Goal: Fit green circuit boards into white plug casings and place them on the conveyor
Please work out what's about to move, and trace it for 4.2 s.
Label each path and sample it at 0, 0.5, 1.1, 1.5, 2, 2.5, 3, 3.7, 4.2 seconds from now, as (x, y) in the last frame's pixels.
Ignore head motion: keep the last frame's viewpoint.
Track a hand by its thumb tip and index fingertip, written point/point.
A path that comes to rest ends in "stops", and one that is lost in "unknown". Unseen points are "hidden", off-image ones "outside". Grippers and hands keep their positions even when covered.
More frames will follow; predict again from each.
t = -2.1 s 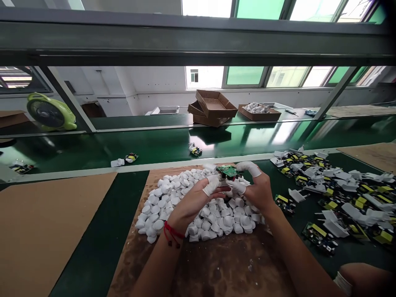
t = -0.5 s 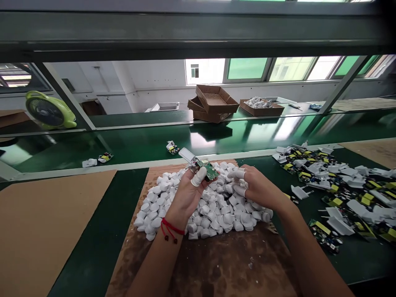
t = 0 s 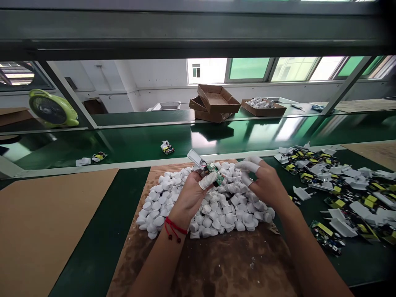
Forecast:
green circuit board with white plug: (210, 173) (221, 182) (223, 184) (226, 196) (226, 197) (223, 193) (224, 197) stops
small white cap: hidden hidden hidden (234, 200) (233, 199) (233, 194) (233, 198) (232, 190) (233, 193)
left hand: (218, 171)/(213, 168) (235, 195)/(227, 169) (235, 197)/(226, 164) (231, 221)/(233, 171) (233, 220)/(234, 172) (235, 213)/(238, 171) (234, 220)/(241, 174) (237, 206)/(235, 167) (235, 205)/(237, 168)
right hand: (244, 173)/(234, 170) (231, 185)/(230, 176) (229, 182)/(219, 161) (236, 206)/(218, 186) (231, 202)/(221, 187) (231, 193)/(224, 183) (232, 196)/(221, 186) (229, 183)/(214, 176) (231, 190)/(211, 176)

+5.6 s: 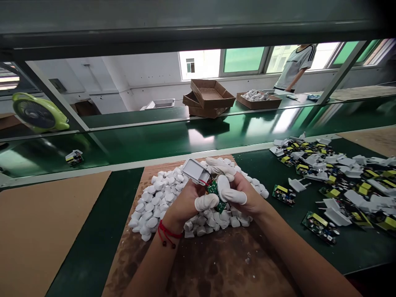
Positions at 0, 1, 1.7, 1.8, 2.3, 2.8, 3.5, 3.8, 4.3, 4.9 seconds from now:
green circuit board with white plug: (215, 192) (216, 190) (212, 187) (203, 177) (188, 170) (192, 171) (204, 188) (210, 192) stops
small white cap: (223, 187) (226, 189) (220, 183) (207, 172) (192, 165) (199, 169) hidden hidden hidden hidden
small white cap: hidden hidden hidden hidden hidden hidden hidden (225, 175) (222, 187) (220, 186)
left hand: (219, 200)/(226, 165) (228, 210)/(229, 166) (221, 195)/(219, 162) (205, 176)/(203, 154) (187, 161)/(193, 150) (195, 165)/(197, 153) (214, 202)/(214, 159) (219, 213)/(210, 154) (220, 218)/(212, 155) (216, 211)/(207, 152)
right hand: (221, 193)/(207, 159) (220, 197)/(208, 169) (218, 179)/(204, 170) (215, 183)/(205, 163) (204, 211)/(199, 210) (214, 213)/(198, 213) (226, 164)/(224, 159) (227, 178)/(224, 171) (224, 189)/(213, 173) (218, 192)/(209, 173)

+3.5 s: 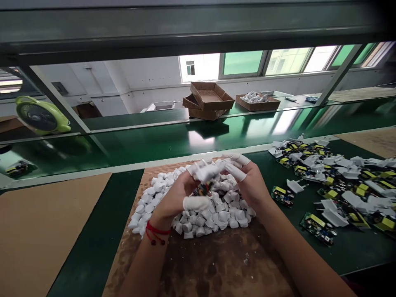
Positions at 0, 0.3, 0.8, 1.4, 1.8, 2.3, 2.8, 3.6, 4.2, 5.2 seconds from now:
green circuit board with white plug: (203, 189) (208, 193) (209, 196) (207, 194) (210, 198) (213, 202) (211, 197) (210, 189) (208, 184) (209, 184)
small white cap: hidden (223, 176) (220, 188) (218, 187) (220, 192) (221, 191) (221, 190) (216, 181) (216, 176) (217, 174)
left hand: (212, 203)/(213, 161) (217, 214)/(209, 156) (218, 218)/(210, 156) (214, 211)/(206, 154) (216, 217)/(212, 156) (221, 222)/(215, 156) (216, 217)/(210, 155) (218, 203)/(208, 152) (221, 202)/(204, 153) (223, 199)/(205, 153)
right hand: (224, 165)/(223, 161) (225, 179)/(222, 172) (221, 190)/(211, 174) (216, 193)/(207, 174) (225, 195)/(217, 188) (226, 199)/(213, 195) (226, 187)/(206, 188) (217, 185)/(206, 176) (219, 178)/(212, 178) (222, 172)/(220, 178)

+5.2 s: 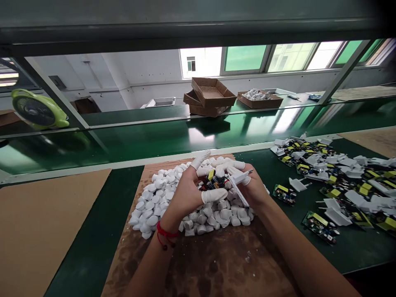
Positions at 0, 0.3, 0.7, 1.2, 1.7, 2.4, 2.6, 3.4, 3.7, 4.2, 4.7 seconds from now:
green circuit board with white plug: (212, 181) (215, 183) (217, 185) (218, 182) (219, 193) (220, 196) (219, 196) (222, 197) (216, 193) (215, 181) (218, 178)
small white cap: (220, 172) (223, 173) (225, 174) (224, 173) (227, 185) (230, 189) (229, 190) (232, 191) (225, 186) hidden hidden
left hand: (227, 197)/(207, 149) (228, 200)/(207, 150) (231, 204)/(212, 149) (230, 203)/(209, 150) (228, 216)/(214, 153) (232, 218)/(215, 153) (230, 221)/(217, 154) (233, 218)/(219, 155) (226, 212)/(221, 152) (220, 189)/(216, 152) (222, 184)/(219, 153)
right hand: (226, 169)/(223, 176) (229, 171)/(226, 171) (229, 169)/(227, 172) (225, 170)/(224, 168) (233, 186)/(223, 172) (231, 189)/(226, 184) (232, 190)/(220, 175) (230, 193)/(227, 190) (229, 190)/(216, 181) (219, 203)/(207, 185) (212, 197)/(209, 180)

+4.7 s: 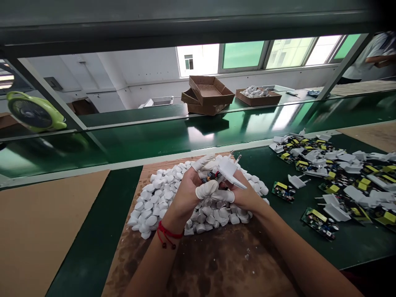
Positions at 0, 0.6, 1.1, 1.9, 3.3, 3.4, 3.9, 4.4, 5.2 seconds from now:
green circuit board with white plug: (215, 177) (214, 178) (218, 174) (206, 174) (169, 160) (164, 149) (145, 140) stops
small white cap: hidden hidden (220, 179) (212, 177) hidden hidden (142, 140) stops
left hand: (218, 183)/(215, 152) (225, 186)/(217, 151) (215, 173)/(216, 152) (204, 164)/(214, 159) (160, 159)/(171, 152) (152, 156)/(163, 149) (175, 156)/(178, 150) (179, 156)/(181, 149) (204, 170)/(208, 158)
right hand: (209, 196)/(207, 179) (208, 199)/(208, 182) (209, 195)/(205, 168) (209, 186)/(202, 173) (243, 147)/(226, 148) (244, 147)/(226, 151) (247, 167)/(243, 157) (268, 183)/(259, 172) (281, 193)/(275, 186)

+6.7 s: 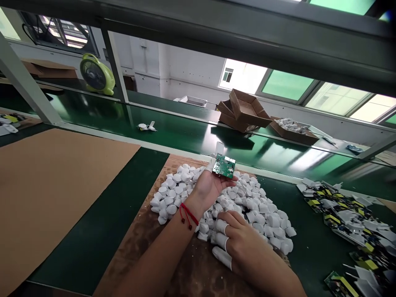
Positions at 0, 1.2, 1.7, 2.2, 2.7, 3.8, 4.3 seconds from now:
green circuit board with white plug: (224, 166) (253, 187) (253, 197) (262, 204) (265, 203) (266, 205) (263, 206)
small white cap: hidden (262, 202) (257, 202) (263, 211) (262, 211) (263, 213) (257, 206)
left hand: (214, 159)/(232, 160) (249, 206)/(251, 175) (258, 224)/(265, 189) (260, 237)/(270, 194) (261, 234)/(272, 190) (268, 234)/(276, 194) unknown
right hand: (230, 244)/(230, 257) (265, 210)/(268, 205) (262, 206)/(260, 200) (264, 207)/(257, 179) (262, 207)/(255, 180) (262, 199)/(250, 181) (261, 205)/(252, 179)

